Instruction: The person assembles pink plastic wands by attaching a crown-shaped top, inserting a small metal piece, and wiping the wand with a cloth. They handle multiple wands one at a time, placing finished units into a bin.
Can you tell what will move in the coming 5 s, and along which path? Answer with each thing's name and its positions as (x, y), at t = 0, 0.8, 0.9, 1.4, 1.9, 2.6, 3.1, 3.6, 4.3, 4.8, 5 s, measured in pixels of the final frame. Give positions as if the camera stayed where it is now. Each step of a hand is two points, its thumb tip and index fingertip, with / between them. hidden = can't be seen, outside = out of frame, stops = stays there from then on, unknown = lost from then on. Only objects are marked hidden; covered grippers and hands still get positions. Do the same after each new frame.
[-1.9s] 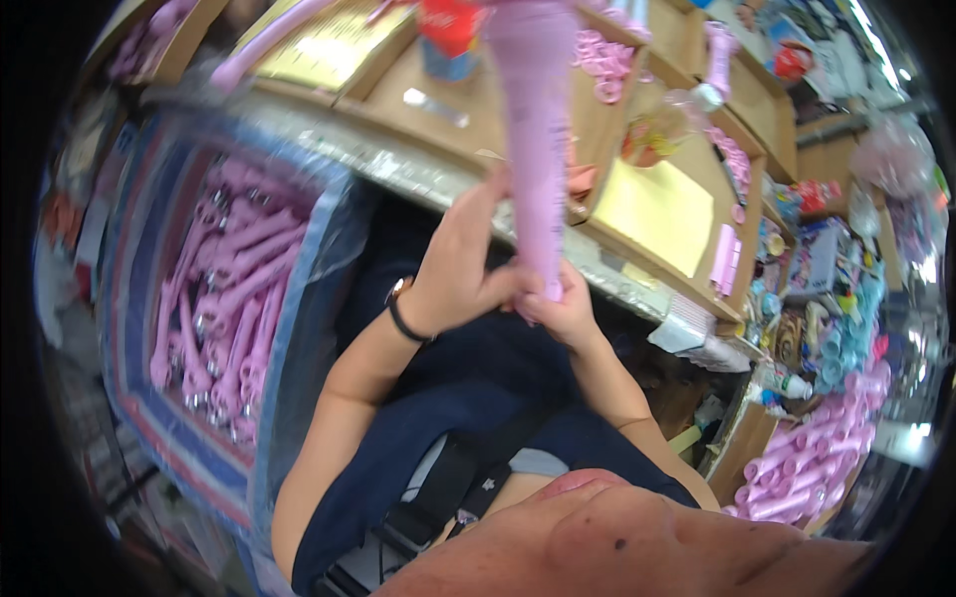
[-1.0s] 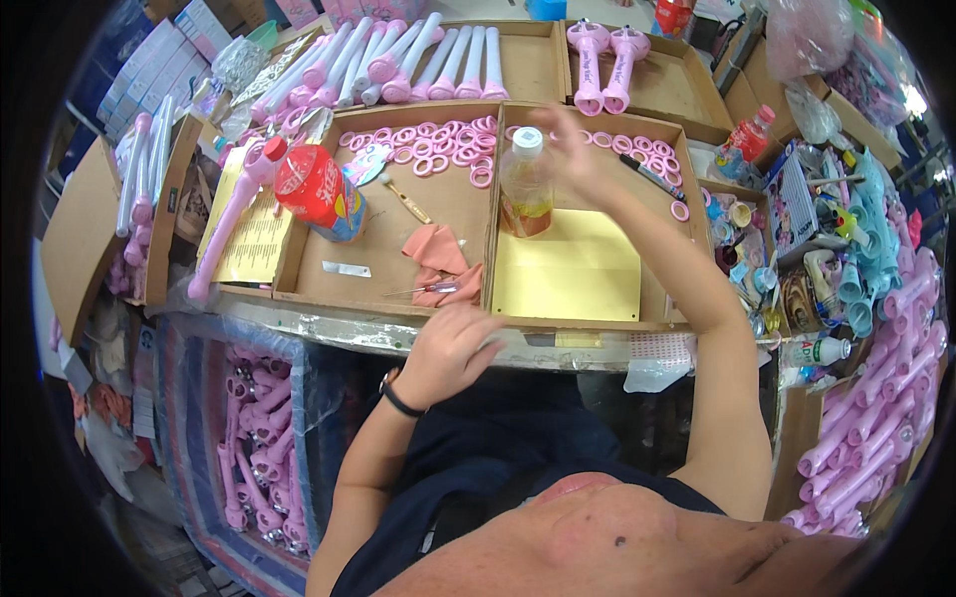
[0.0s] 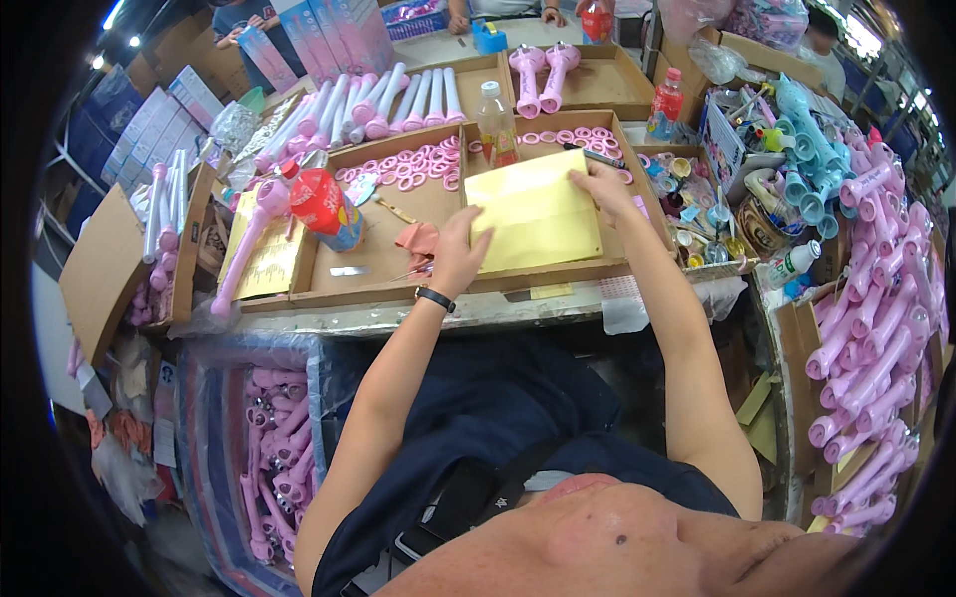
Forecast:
clear tea bottle with white cap: (496, 127) (496, 127) (496, 127) (496, 127) (496, 127) (496, 127) (496, 127) (496, 127) (579, 156) (585, 154) (572, 159)
yellow sticker sheet: (533, 210) (494, 267) (499, 256) (442, 298) (432, 301) (464, 337) (485, 271) (548, 226) (549, 220) (509, 224) (509, 224)
left hand: (488, 230)/(480, 215) (439, 273)/(440, 253) (443, 271)/(443, 247) (389, 332)/(381, 292) (412, 328)/(392, 282) (444, 354)/(437, 347) (406, 242)/(396, 258) (555, 260)/(544, 209) (559, 268)/(548, 211) (316, 340)/(319, 336) (311, 437)/(319, 444)
right hand: (569, 173)/(568, 174) (602, 283)/(621, 222) (605, 266)/(602, 228) (537, 304)/(533, 268) (504, 315)/(498, 291) (497, 317)/(497, 309) (563, 178)/(564, 179) (551, 160)/(564, 142) (573, 152)/(587, 136) (571, 154)/(590, 141) (559, 153)/(589, 126)

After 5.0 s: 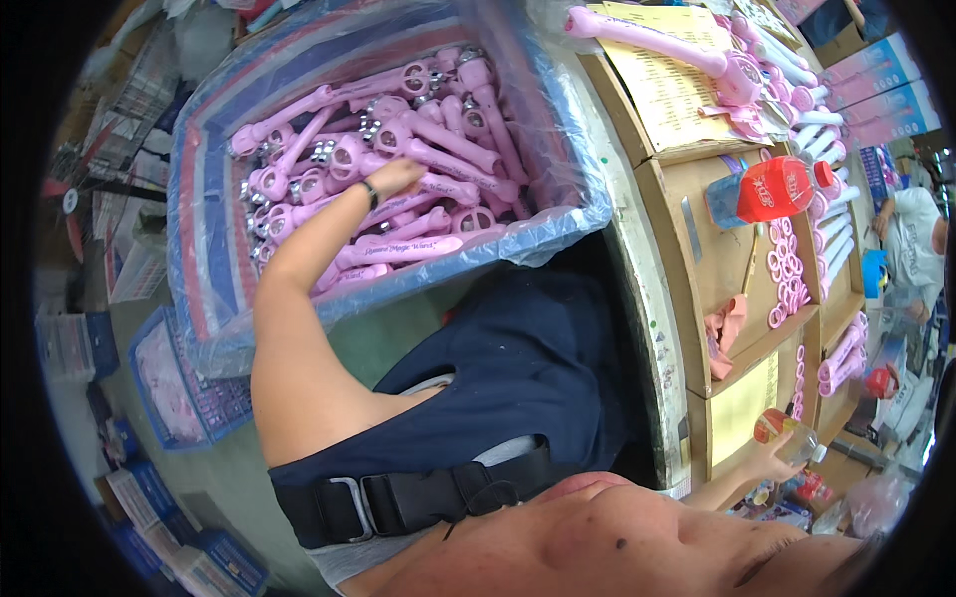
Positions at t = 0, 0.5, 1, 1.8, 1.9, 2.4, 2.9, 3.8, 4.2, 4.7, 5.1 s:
pink toy wand: hidden (399, 175) (403, 160) (539, 74) (631, 162) (700, 310) (705, 332) (737, 379) (755, 358) (679, 283) (666, 301)
salmon wiping cloth: (726, 333) (726, 333) (726, 333) (726, 333) (726, 333) (800, 373) (743, 322) (775, 370) (658, 370) (637, 413) (599, 432)
small clear-handled screwdriver: (715, 346) (715, 346) (709, 328) (745, 377) stops
left hand: (431, 170)/(425, 181) (441, 173)/(447, 194) (420, 144)/(430, 154) (507, 254)/(513, 199) (546, 299)/(563, 253) (617, 382)/(633, 352) (618, 395)/(638, 360) (636, 369)/(660, 346) (636, 346)/(668, 312) (670, 222)/(713, 219) (639, 194)/(737, 240)
right hand: (792, 423)/(807, 444) (729, 349)/(733, 342) (704, 348)/(711, 341) (750, 368)/(753, 382) (752, 350)/(760, 358) (843, 368)/(840, 354) (761, 342)/(770, 334) (794, 370)/(789, 342) (659, 359)/(682, 334) (624, 395)/(648, 391) (615, 443)/(591, 397)

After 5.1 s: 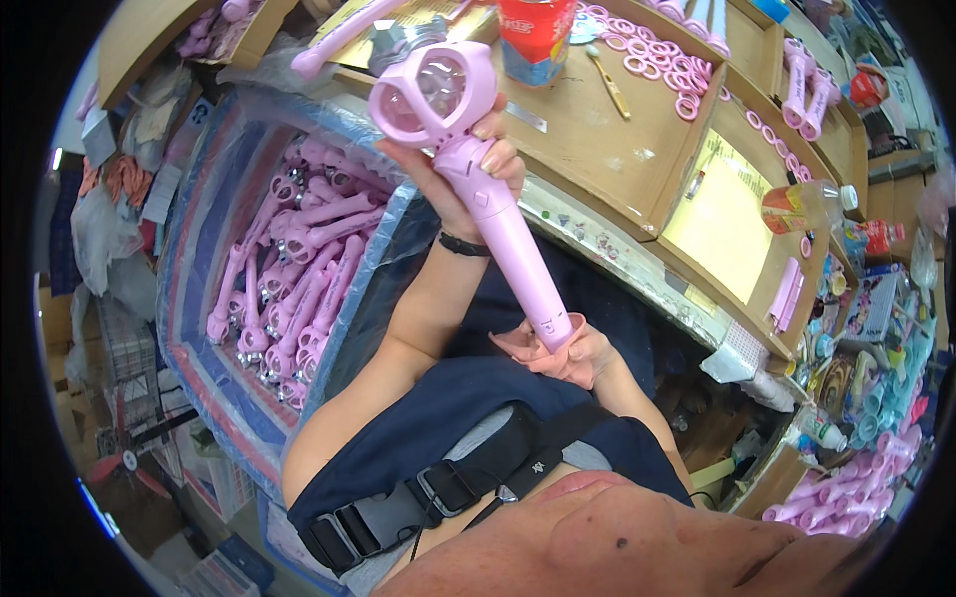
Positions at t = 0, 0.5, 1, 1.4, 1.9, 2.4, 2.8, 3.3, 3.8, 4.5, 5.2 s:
pink toy wand: (484, 197) (491, 190) (434, 172) (458, 186) (548, 243) (572, 262) (581, 274) (569, 271) (568, 255) (554, 244) (485, 218)
salmon wiping cloth: (548, 351) (545, 331) (651, 317) (650, 280) (577, 230) (662, 270) (687, 275) (666, 292) (619, 280) (634, 270) (618, 125)
left hand: (366, 152)/(499, 89) (384, 140)/(489, 111) (309, 146)/(385, 91) (389, 117)/(470, 117) (572, 270)/(558, 195) (574, 301)/(574, 224) (586, 305)/(595, 235) (573, 301)/(589, 201) (566, 251)/(587, 229) (554, 228)/(555, 166) (493, 161)/(564, 178)
right hand: (576, 351)/(527, 323) (549, 322)/(541, 298) (647, 297)/(672, 265) (639, 267)/(683, 227) (635, 173)/(658, 149) (650, 221)/(659, 200) (666, 210)/(630, 187) (647, 215)/(639, 191) (652, 213)/(654, 197) (623, 196)/(625, 197) (693, 195)/(701, 190)

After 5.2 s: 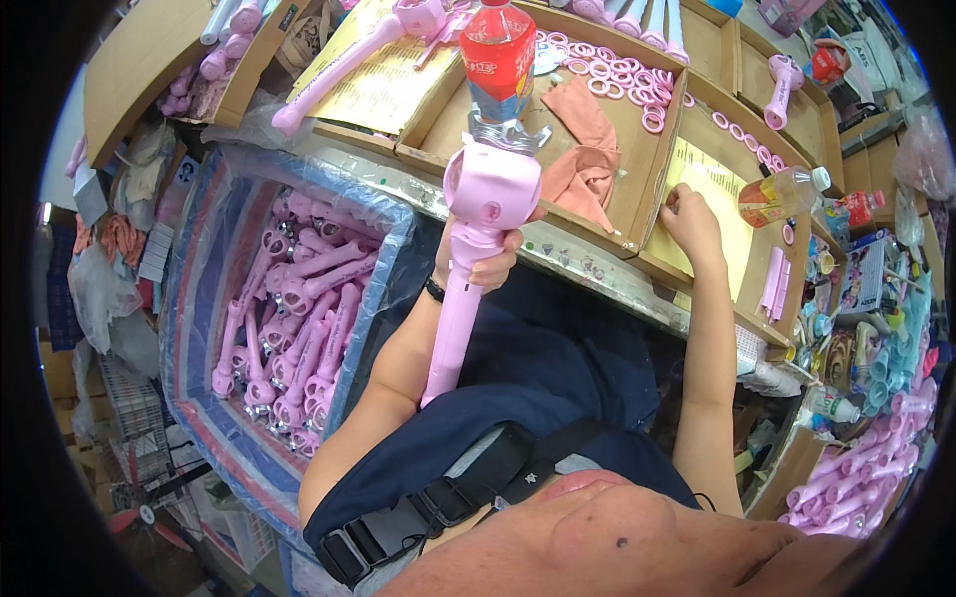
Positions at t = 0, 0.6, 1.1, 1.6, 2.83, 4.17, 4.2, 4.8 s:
pink toy wand: (472, 257) (470, 259) (483, 257) (495, 253) (473, 217) (508, 208) (509, 208) (496, 216)
small clear-handled screwdriver: (671, 194) (629, 291) (670, 300) (578, 273) (579, 280) hidden hidden (595, 309)
left hand: (473, 201)/(543, 209) (482, 212)/(547, 228) (447, 178)/(530, 190) (469, 189)/(520, 197) (487, 215)/(454, 160) (528, 215)/(529, 174) (528, 217)/(531, 176) (409, 177)/(499, 132)
right hand: (670, 205)/(677, 199) (650, 307)/(671, 287) (670, 334)/(706, 303) (561, 310)/(604, 285) (597, 273)/(578, 283) (523, 339)/(555, 325) (523, 340)/(555, 325) (534, 356)/(561, 327)

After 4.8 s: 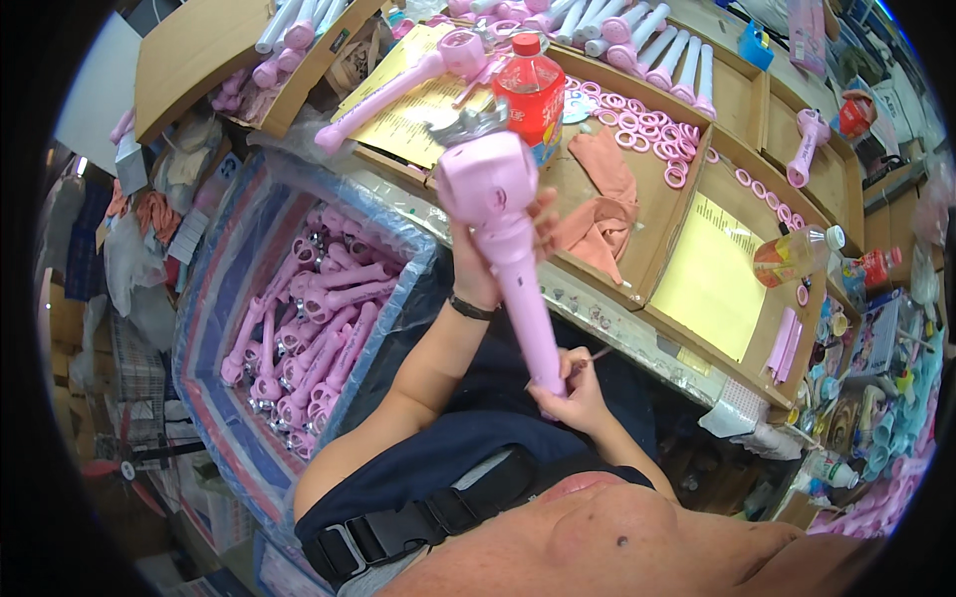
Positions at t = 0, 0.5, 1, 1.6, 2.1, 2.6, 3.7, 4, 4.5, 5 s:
pink toy wand: (511, 257) (559, 272) (542, 285) (563, 314) (577, 313) hidden (538, 295) (548, 256) (562, 265) (546, 272)
small clear-handled screwdriver: (595, 355) (638, 324) (681, 291) stops
small metal blade: hidden hidden hidden (674, 375) (630, 305) (637, 302) (662, 350) hidden hidden hidden
left hand: (433, 211)/(522, 178) (557, 264)/(495, 189) (559, 315)/(539, 198) (584, 323)/(572, 237) (595, 336)/(582, 246) unknown
right hand: (534, 395)/(563, 370) (572, 386)/(598, 382) (703, 324)/(716, 315) (670, 375)/(676, 371) (640, 319)/(648, 311) (636, 320)/(645, 313) (654, 360)/(666, 347) (524, 380)/(555, 335) (535, 385)/(559, 350) (545, 405)/(566, 361)

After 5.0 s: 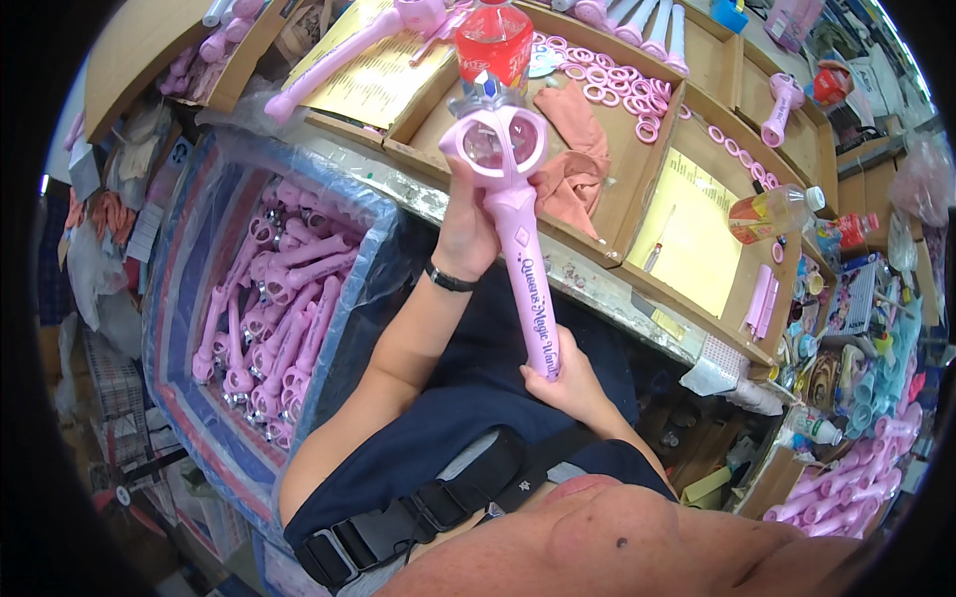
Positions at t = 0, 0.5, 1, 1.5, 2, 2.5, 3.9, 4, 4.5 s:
pink toy wand: (517, 231) (521, 235) (504, 254) (518, 235) (502, 228) (481, 237) (470, 229) hidden hidden
left hand: (449, 161)/(528, 155) (415, 167)/(517, 148) (394, 228)/(502, 160) (431, 189)/(536, 168) (442, 182)/(525, 176) (445, 197)/(484, 185) (389, 246)/(420, 180) unknown
right hand: (524, 371)/(541, 324) (548, 382)/(571, 324) (550, 408)/(534, 366) (553, 378)/(577, 326) (535, 354)/(556, 306) (673, 192)/(675, 186) (676, 173)/(679, 163) (678, 175)/(680, 162) (675, 179)/(686, 160)

